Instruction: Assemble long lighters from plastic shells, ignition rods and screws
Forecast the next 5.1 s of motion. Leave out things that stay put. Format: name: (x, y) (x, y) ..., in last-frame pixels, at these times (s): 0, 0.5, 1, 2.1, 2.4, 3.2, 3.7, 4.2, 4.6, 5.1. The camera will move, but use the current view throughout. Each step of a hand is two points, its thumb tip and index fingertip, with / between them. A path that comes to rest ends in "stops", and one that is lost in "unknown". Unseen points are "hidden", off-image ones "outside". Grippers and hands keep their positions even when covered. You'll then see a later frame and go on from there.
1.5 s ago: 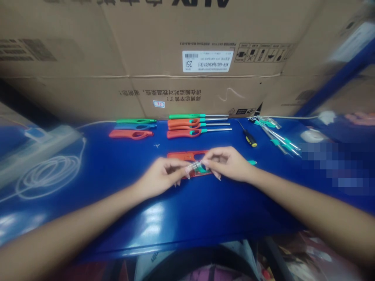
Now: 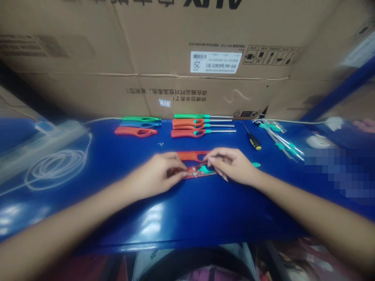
left hand: (187, 174)/(190, 172) (185, 176)/(187, 177) (184, 176)/(190, 177) (184, 177)/(190, 176) (183, 177)/(190, 176) (193, 185)/(206, 176) (193, 184)/(207, 174) (191, 181)/(207, 175) stops
right hand: (208, 160)/(205, 162) (210, 184)/(195, 175) (211, 184)/(194, 174) (211, 173)/(209, 172) (210, 172)/(208, 173) (210, 172)/(207, 173) (212, 172)/(207, 173) (216, 159)/(209, 160) (214, 161)/(215, 163) (214, 171)/(214, 173)

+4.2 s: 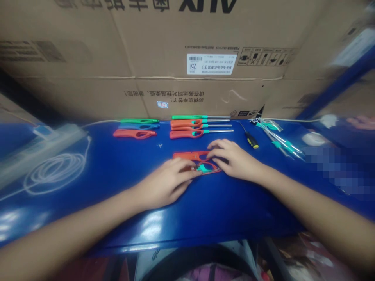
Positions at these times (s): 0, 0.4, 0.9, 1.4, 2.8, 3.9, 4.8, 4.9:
orange lighter cover shell: (195, 156) (199, 154) (199, 155) (199, 155) (195, 155) (193, 170) stops
left hand: (190, 181)/(206, 174) (190, 181)/(205, 174) (190, 181)/(206, 174) (189, 177)/(205, 174) (178, 160)/(185, 149) (181, 178)/(183, 171) stops
right hand: (215, 159)/(208, 160) (212, 161)/(213, 162) (212, 171)/(213, 173) (211, 171)/(212, 174) (212, 152)/(212, 153) (207, 176)/(201, 166) stops

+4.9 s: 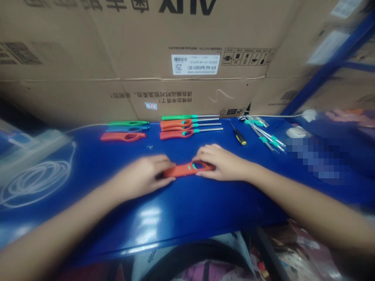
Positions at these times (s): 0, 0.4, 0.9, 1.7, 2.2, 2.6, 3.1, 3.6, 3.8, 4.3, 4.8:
orange lighter body with ignition rod: (187, 172) (186, 172) (185, 172) (185, 172) (185, 173) (186, 173) (186, 171) (185, 173) (186, 173) (186, 166) (187, 163)
orange lighter cover shell: (187, 169) (186, 169) (186, 168) (186, 169) (186, 170) (186, 169) (186, 168) (185, 170) (186, 171) (187, 165) (187, 160)
green plastic collar: hidden hidden (242, 159) hidden hidden hidden (246, 158) (246, 159) (248, 157) (250, 152) (252, 146)
left hand: (172, 178)/(175, 172) (174, 177)/(176, 171) (173, 177)/(176, 170) (174, 176)/(177, 170) (174, 177)/(177, 171) (174, 178)/(174, 174) (179, 175)/(176, 171) (179, 177)/(176, 175) (181, 177)/(177, 175) (180, 175)/(174, 172) (178, 175)/(177, 161)
right hand: (197, 175)/(192, 164) (197, 175)/(192, 164) (196, 174)/(192, 162) (197, 174)/(195, 165) (198, 175)/(195, 166) (197, 176)/(196, 166) (199, 173)/(195, 167) (197, 174)/(190, 167) (197, 174)/(192, 169) (200, 168)/(201, 164) (207, 157)/(209, 158)

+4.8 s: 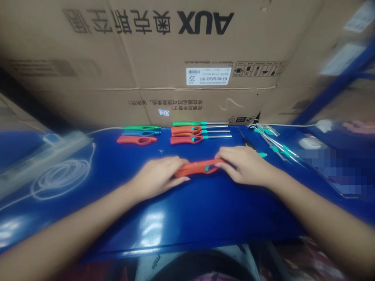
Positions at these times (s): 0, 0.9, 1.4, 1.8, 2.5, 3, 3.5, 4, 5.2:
orange lighter body with ignition rod: (197, 168) (196, 178) (195, 167) (193, 172) (185, 156) (188, 161) (191, 167) (189, 171) (195, 170)
orange lighter cover shell: (197, 165) (196, 177) (195, 166) (193, 170) (186, 155) (188, 160) (191, 166) (189, 170) (195, 170)
green plastic collar: (262, 155) (254, 169) (262, 161) (253, 162) (232, 145) (222, 155) (213, 163) (213, 166) (222, 166)
left hand: (188, 180)/(187, 166) (192, 186)/(194, 177) (188, 174)/(191, 170) (189, 179)/(191, 176) (175, 163)/(176, 158) (178, 168)/(179, 162) (183, 175)/(185, 170) (185, 180)/(186, 177) (185, 179)/(190, 168)
right hand: (217, 164)/(219, 164) (208, 180)/(203, 177) (214, 170)/(221, 173) (207, 175)/(209, 173) (231, 146)/(229, 146) (222, 156)/(218, 156) (212, 168)/(210, 163) (214, 167)/(211, 167) (230, 149)/(231, 147)

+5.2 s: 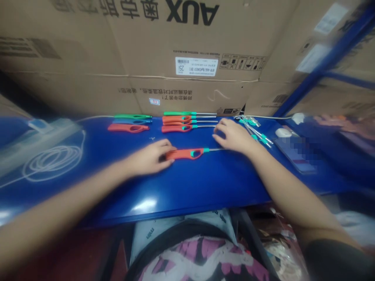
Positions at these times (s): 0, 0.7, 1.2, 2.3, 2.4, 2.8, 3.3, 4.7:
orange lighter body with ignition rod: (183, 154) (185, 157) (186, 158) (183, 159) (184, 158) (189, 161) stops
orange lighter cover shell: (183, 153) (185, 156) (186, 157) (183, 158) (184, 158) (189, 160) stops
black and yellow screwdriver: hidden (224, 113) (178, 117) (167, 129) (170, 122) (198, 117) (205, 130) (206, 130)
tiny metal screw: hidden hidden hidden hidden (140, 130) (164, 140) (174, 152) (174, 158)
left hand: (174, 160)/(179, 152) (173, 164)/(179, 154) (175, 166)/(181, 156) (173, 166)/(182, 155) (174, 166)/(181, 156) (179, 171)/(186, 158) (178, 161)/(181, 149) (175, 163)/(177, 163)
right hand: (215, 136)/(216, 134) (222, 110)/(219, 112) (171, 110)/(178, 118) (162, 132)/(160, 127) (163, 126)/(163, 122) (198, 108)/(194, 112) (203, 119)/(202, 126) (203, 123)/(203, 125)

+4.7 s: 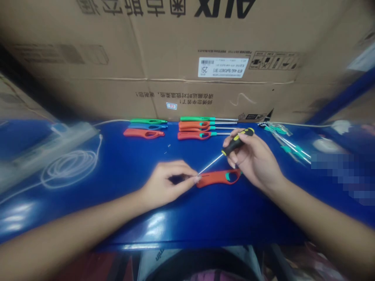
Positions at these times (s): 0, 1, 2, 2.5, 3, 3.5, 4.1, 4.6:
orange lighter body with ignition rod: (216, 178) (214, 178) (214, 178) (215, 178) (215, 178) (216, 177) (227, 174) (226, 173)
orange lighter cover shell: (216, 177) (214, 177) (214, 177) (215, 177) (215, 177) (216, 177) (227, 173) (226, 172)
black and yellow screwdriver: (237, 142) (237, 153) (240, 151) (236, 153) (233, 156) (229, 153) (234, 143) (239, 145)
tiny metal screw: (197, 176) (202, 185) hidden hidden hidden hidden hidden hidden
left hand: (198, 181)/(200, 181) (204, 192)/(204, 186) (205, 197)/(207, 175) (200, 188)/(208, 173) (201, 188)/(208, 173) (203, 188)/(208, 173) (214, 187)/(222, 172) (217, 188)/(219, 175)
right hand: (238, 135)/(235, 136) (223, 171)/(238, 133) (228, 162)/(241, 135) (224, 166)/(233, 137) (220, 172)/(229, 140) (217, 167)/(219, 139) (232, 144)/(221, 122) (230, 152)/(225, 133)

